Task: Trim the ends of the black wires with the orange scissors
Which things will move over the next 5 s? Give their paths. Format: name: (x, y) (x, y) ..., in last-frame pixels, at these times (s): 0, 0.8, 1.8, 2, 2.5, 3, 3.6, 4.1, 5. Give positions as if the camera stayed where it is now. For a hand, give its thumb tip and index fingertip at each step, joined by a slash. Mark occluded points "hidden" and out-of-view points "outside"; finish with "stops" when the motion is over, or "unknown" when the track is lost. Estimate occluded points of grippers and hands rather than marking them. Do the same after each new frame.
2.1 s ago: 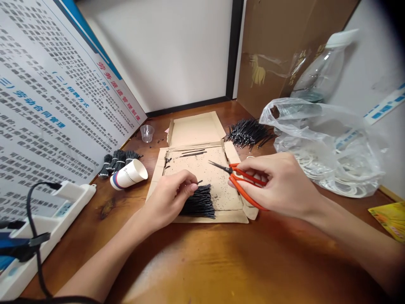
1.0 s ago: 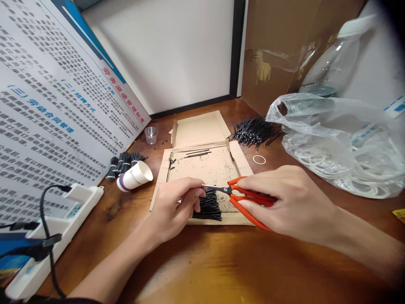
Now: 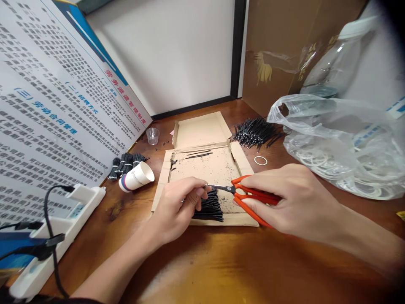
orange-handled scissors: (249, 197) (249, 197) (250, 197) (248, 198) (250, 198) (248, 197) (247, 199) (247, 199) (246, 173)
short black wire: (203, 187) (203, 188) (203, 187) (204, 187) (205, 188) (204, 188) (204, 189) (204, 189) (202, 154)
left hand: (201, 189)/(210, 196) (203, 190)/(210, 195) (202, 190)/(206, 194) (204, 189)/(206, 195) (205, 191)/(206, 195) (206, 191)/(204, 195) (206, 192)/(202, 194) (206, 192)/(202, 195) (203, 156)/(204, 159)
right hand: (243, 190)/(241, 195) (243, 193)/(242, 198) (245, 193)/(239, 196) (245, 195)/(237, 196) (244, 194)/(238, 196) (242, 192)/(239, 195) (242, 194)/(238, 198) (242, 194)/(237, 198) (243, 172)/(255, 181)

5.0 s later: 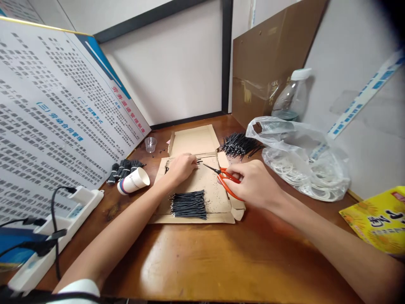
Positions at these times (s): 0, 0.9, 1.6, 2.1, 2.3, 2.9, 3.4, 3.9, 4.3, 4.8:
orange-handled scissors: (227, 178) (230, 179) (227, 183) (223, 199) (222, 201) (222, 202) (222, 201) (222, 202) (223, 190) (229, 174)
short black wire: hidden hidden (189, 188) (189, 190) (190, 190) (189, 192) (190, 192) (190, 193) (188, 188) (195, 161)
left hand: (196, 164)/(196, 167) (187, 191)/(188, 197) (184, 188)/(189, 187) (187, 190)/(191, 195) (188, 191)/(192, 199) (188, 192)/(193, 201) (188, 193)/(194, 201) (189, 193)/(194, 203) (184, 187)/(188, 189) (194, 164)/(196, 166)
right hand: (224, 177)/(234, 185) (226, 178)/(234, 185) (222, 181)/(231, 189) (219, 196)/(217, 200) (219, 198)/(216, 200) (220, 199)/(215, 201) (220, 196)/(218, 203) (219, 198)/(218, 204) (218, 188)/(220, 192) (227, 172)/(237, 181)

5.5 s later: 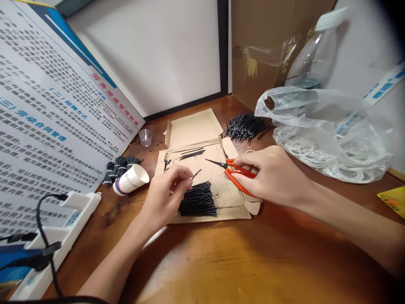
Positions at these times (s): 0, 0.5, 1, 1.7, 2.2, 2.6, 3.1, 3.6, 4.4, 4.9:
orange-handled scissors: (237, 173) (236, 187) (237, 188) (244, 156) (245, 157) (246, 158) (248, 159) (251, 160) stops
short black wire: (194, 176) (194, 181) (195, 181) (189, 177) (195, 174) (202, 184) (199, 189) (209, 190) (218, 209) (212, 208)
left hand: (189, 180)/(192, 181) (194, 183)/(194, 184) (196, 184)/(195, 186) (186, 176)/(191, 177) (195, 175)/(196, 174) (201, 193)/(206, 186) (198, 189)/(199, 193) (209, 193)/(208, 196) (220, 205)/(224, 209) (214, 199)/(215, 203)
right hand: (234, 171)/(239, 176) (233, 184)/(232, 187) (231, 184)/(234, 190) (246, 156)/(245, 159) unknown

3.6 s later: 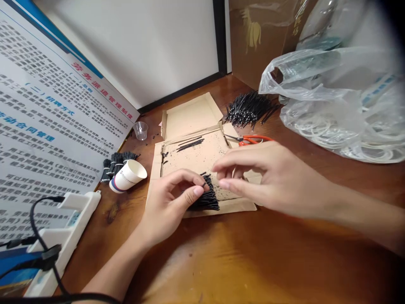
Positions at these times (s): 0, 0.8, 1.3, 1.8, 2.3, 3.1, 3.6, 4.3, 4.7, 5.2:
short black wire: (204, 186) (214, 212) (207, 209) (189, 169) (182, 167) stops
short black wire: hidden (222, 234) (222, 234) (222, 234) (210, 231) (197, 181) (187, 186) (181, 194) (181, 201) (179, 198)
left hand: (206, 187)/(205, 190) (219, 201)/(224, 205) (211, 194)/(214, 199) (186, 166)/(190, 169) (184, 171)/(187, 175) (204, 175)/(201, 180) (195, 183)/(204, 182) (195, 184)/(199, 183) (199, 189)/(200, 189) (202, 195)/(198, 196)
right hand: (223, 178)/(217, 178) (215, 198)/(217, 205) (216, 192)/(218, 195) (228, 238)/(241, 240) (222, 232)/(227, 233) (213, 195)/(214, 203) (216, 185)/(216, 193) (216, 192)/(215, 200) stops

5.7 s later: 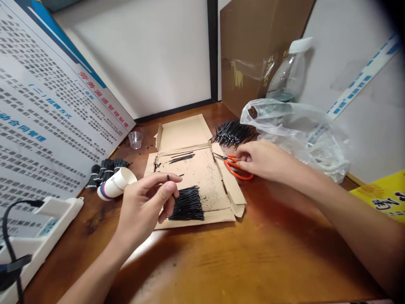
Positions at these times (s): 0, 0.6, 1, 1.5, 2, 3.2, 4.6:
orange-handled scissors: (234, 164) (222, 183) (219, 205) (220, 205) (220, 202) stops
short black wire: (170, 183) (169, 193) (177, 193) (177, 193) (178, 191) stops
left hand: (175, 181)/(180, 182) (177, 190)/(184, 191) (181, 193)/(190, 193) (182, 195)/(192, 193) (182, 195)/(192, 196) (183, 195)/(194, 194) (184, 195)/(197, 195)
right hand: (242, 161)/(243, 163) (217, 184)/(220, 185) (212, 204)/(221, 210) (211, 204)/(219, 212) (213, 201)/(222, 211) (218, 197)/(222, 209) (219, 198)/(216, 202)

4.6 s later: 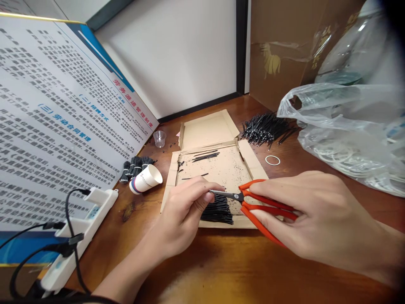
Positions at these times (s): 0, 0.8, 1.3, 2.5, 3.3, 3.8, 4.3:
orange-handled scissors: (260, 205) (261, 205) (260, 204) (259, 181) (259, 171) (257, 172) (258, 180)
short black wire: (196, 177) (196, 177) (196, 177) (201, 175) (209, 154) hidden hidden
short black wire: (209, 193) (209, 192) (209, 191) (200, 173) (209, 152) hidden hidden
left hand: (214, 194)/(227, 195) (212, 193)/(227, 194) (212, 193)/(228, 193) (200, 175)/(202, 174) (205, 154)/(207, 159) (211, 192)/(211, 196) (209, 187)/(211, 191)
right hand: (255, 200)/(250, 205) (256, 199)/(252, 206) (255, 197)/(248, 202) (253, 177)/(255, 181) (255, 168)/(262, 174) (256, 171)/(263, 177) (251, 177)/(260, 187)

